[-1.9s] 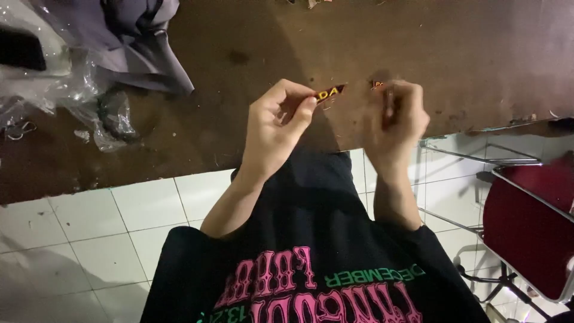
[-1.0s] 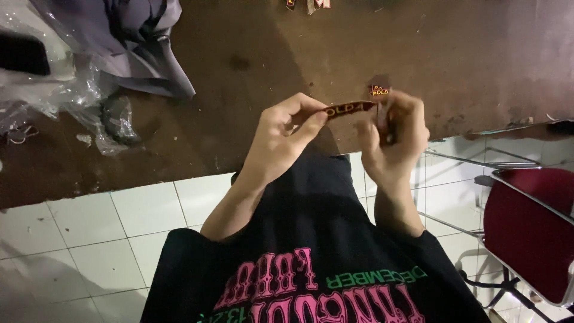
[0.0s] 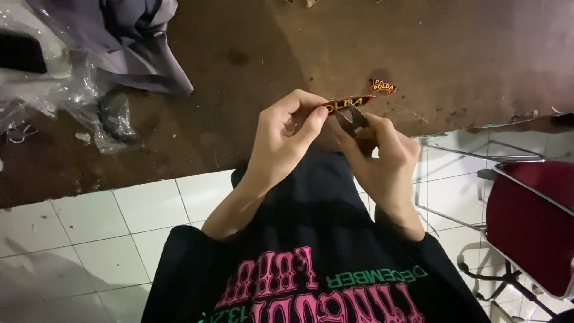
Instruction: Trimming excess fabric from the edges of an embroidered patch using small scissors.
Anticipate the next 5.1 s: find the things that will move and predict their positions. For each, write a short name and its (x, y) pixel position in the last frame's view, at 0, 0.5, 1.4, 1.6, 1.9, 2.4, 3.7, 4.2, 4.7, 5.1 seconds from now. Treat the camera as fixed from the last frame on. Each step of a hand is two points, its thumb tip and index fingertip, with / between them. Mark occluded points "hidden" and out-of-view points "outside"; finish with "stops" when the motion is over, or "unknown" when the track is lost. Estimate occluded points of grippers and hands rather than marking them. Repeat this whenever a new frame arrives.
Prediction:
left hand: (324, 113)/(330, 111) (327, 122)/(333, 114) (322, 119)/(326, 112) (322, 120)/(328, 117) (312, 113)/(324, 112) (317, 116)/(330, 116) stops
right hand: (338, 128)/(358, 119) (339, 126)/(354, 122) (346, 128)/(358, 115) (332, 131)/(350, 119) (333, 129)/(350, 115) (329, 128)/(351, 120) (336, 128)/(355, 121) (335, 128)/(346, 120) (332, 127)/(349, 119) (340, 133)/(359, 125)

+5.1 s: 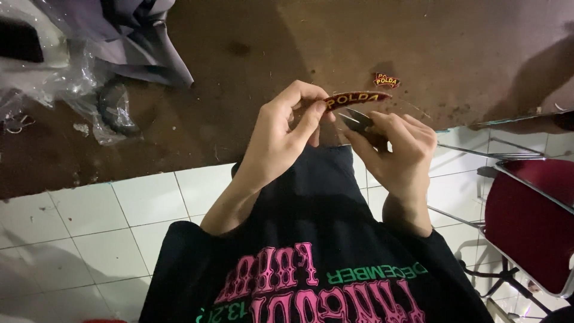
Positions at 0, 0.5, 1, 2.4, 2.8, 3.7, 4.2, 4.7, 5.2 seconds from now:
curved maroon POLDA patch: (353, 98) (340, 107) (340, 103) (342, 87) (341, 89) (342, 92) (344, 104) (338, 103) (342, 107)
small black thread snips: (361, 123) (355, 114) (355, 116) (346, 111) (346, 114) (350, 116) (387, 105) (387, 101) (378, 107)
left hand: (323, 106)/(334, 104) (322, 114)/(331, 106) (322, 108)/(331, 101) (321, 105)/(326, 97) (319, 104)/(326, 99) (318, 109)/(325, 101) (331, 114)/(333, 110) (348, 115)/(349, 96) (333, 109)/(336, 113)
right hand: (345, 127)/(365, 119) (344, 119)/(358, 105) (345, 117)/(355, 111) (334, 115)/(347, 108) (335, 116)/(344, 110) (338, 117)/(349, 112) (363, 102)/(363, 107) (365, 103)/(367, 108) (360, 113)/(359, 108)

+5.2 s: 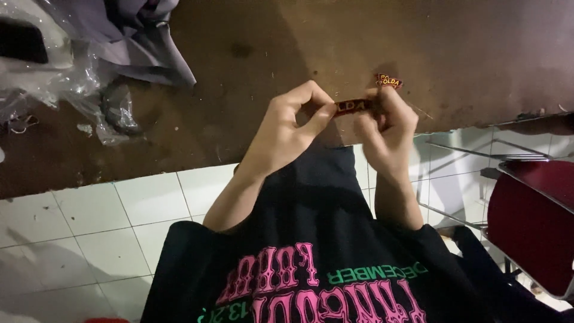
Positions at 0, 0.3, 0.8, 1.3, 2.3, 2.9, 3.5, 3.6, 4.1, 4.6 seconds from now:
curved maroon POLDA patch: (343, 108) (333, 98) (321, 98) (326, 102) (343, 101) (340, 99) (339, 97) stops
small black thread snips: (379, 108) (421, 86) (423, 82) (409, 87) (350, 120) (357, 116) (353, 119) (350, 118) (347, 114) (352, 116)
left hand: (335, 109)/(338, 114) (323, 101)/(325, 107) (305, 101)/(313, 103) (315, 105)/(321, 107) (327, 110)/(334, 105) (323, 105)/(330, 103) (324, 103)/(329, 110) (323, 101)/(327, 111) (319, 101)/(325, 106) (318, 103)/(324, 108)
right hand: (362, 114)/(361, 109) (409, 80)/(400, 58) (404, 68)/(382, 94) (390, 77)/(379, 68) (337, 123)/(349, 118) (339, 123)/(357, 110) (342, 123)/(355, 113) (338, 120)/(354, 113) (337, 116)/(352, 111) (327, 118)/(346, 106)

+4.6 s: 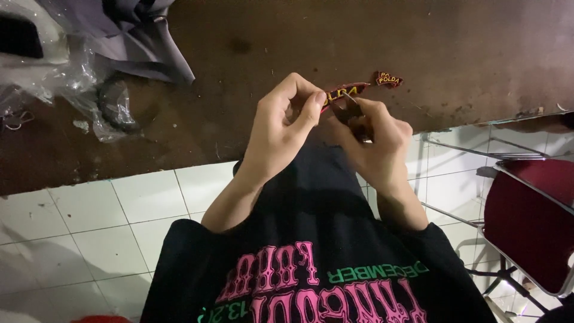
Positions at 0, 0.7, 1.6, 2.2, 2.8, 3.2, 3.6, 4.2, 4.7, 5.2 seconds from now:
curved maroon POLDA patch: (337, 93) (339, 91) (341, 92) (340, 96) (342, 94) (341, 95) (346, 102) (357, 99) (356, 92) (358, 89)
small black thread snips: (353, 114) (353, 116) (352, 114) (351, 116) (355, 115) (355, 116) (388, 110) (406, 103) (364, 121) (363, 117)
left hand: (321, 100)/(326, 106) (328, 104)/(331, 96) (326, 107)/(329, 105) (325, 105)/(331, 104) (325, 103)/(333, 100) (326, 105)/(332, 102) (330, 110)/(337, 107) (334, 114)/(340, 111) (324, 107)/(337, 106) (328, 108)/(342, 92)
right hand: (329, 116)/(348, 104) (334, 120)/(348, 102) (343, 115)/(355, 105) (335, 122)/(348, 105) (343, 119)/(350, 105) (343, 118)/(349, 106) (365, 102)/(365, 97) (378, 101)/(379, 96) (352, 122)/(365, 113) (350, 117)/(362, 109)

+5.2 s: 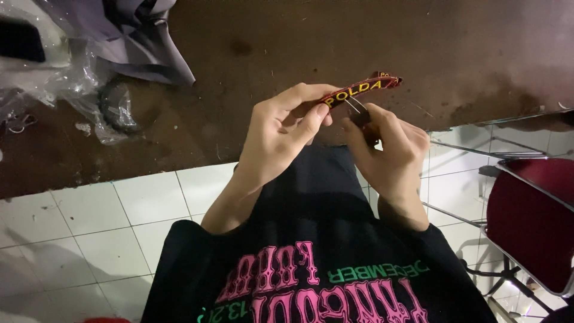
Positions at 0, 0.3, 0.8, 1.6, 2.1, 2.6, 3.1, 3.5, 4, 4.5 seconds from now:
curved maroon POLDA patch: (355, 90) (353, 92) (353, 92) (341, 108) (350, 99) (344, 91) (341, 96) (345, 99) (340, 100) (333, 120)
small black thread snips: (361, 118) (362, 116) (364, 119) (385, 105) (392, 142) (373, 125) (360, 121) (376, 123) (401, 131) (382, 119)
left hand: (326, 108)/(339, 92) (324, 111)/(340, 95) (322, 112)/(339, 97) (322, 89)/(332, 98) (323, 98)/(330, 102) (334, 123)/(339, 114) (325, 123)/(331, 114) (334, 122)/(339, 117) (310, 103)/(319, 106) (320, 99)/(318, 116)
right hand: (349, 117)/(360, 110) (350, 113)/(362, 108) (357, 117)/(363, 112) (365, 104)/(363, 106) (367, 132)/(383, 113) (348, 109)/(347, 100) (345, 109)/(343, 111) (351, 110)/(342, 111) (377, 106)/(371, 116) (351, 117)/(354, 121)

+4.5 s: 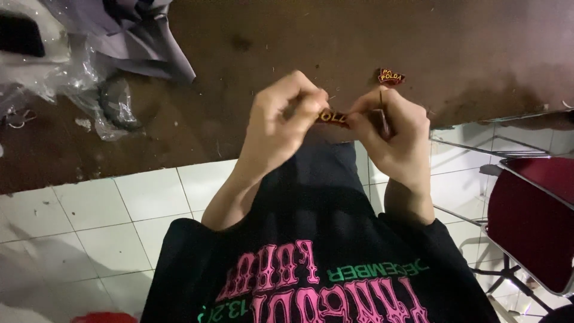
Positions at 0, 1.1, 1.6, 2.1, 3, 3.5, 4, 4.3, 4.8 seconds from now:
curved maroon POLDA patch: (335, 118) (327, 113) (333, 114) (344, 113) (346, 101) (347, 113) (345, 112) (338, 102) (344, 108)
small black thread snips: (385, 117) (397, 93) (366, 126) (381, 113) (351, 118) (401, 111) (403, 113) (394, 135) (356, 125)
left hand: (323, 96)/(321, 113) (319, 111)/(324, 108) (324, 115)/(334, 112) (324, 103)/(332, 117) (326, 108)/(337, 99) (348, 117)/(348, 108) (329, 105)/(342, 99) (322, 101)/(334, 103) (327, 109)/(338, 110)
right hand: (354, 115)/(356, 119) (384, 99)/(395, 89) (347, 136)/(359, 137) (355, 115)/(356, 113) (343, 130)/(354, 124) (361, 110)/(362, 112) (365, 107)/(366, 113) (366, 117)/(382, 115) (341, 128)/(355, 120)

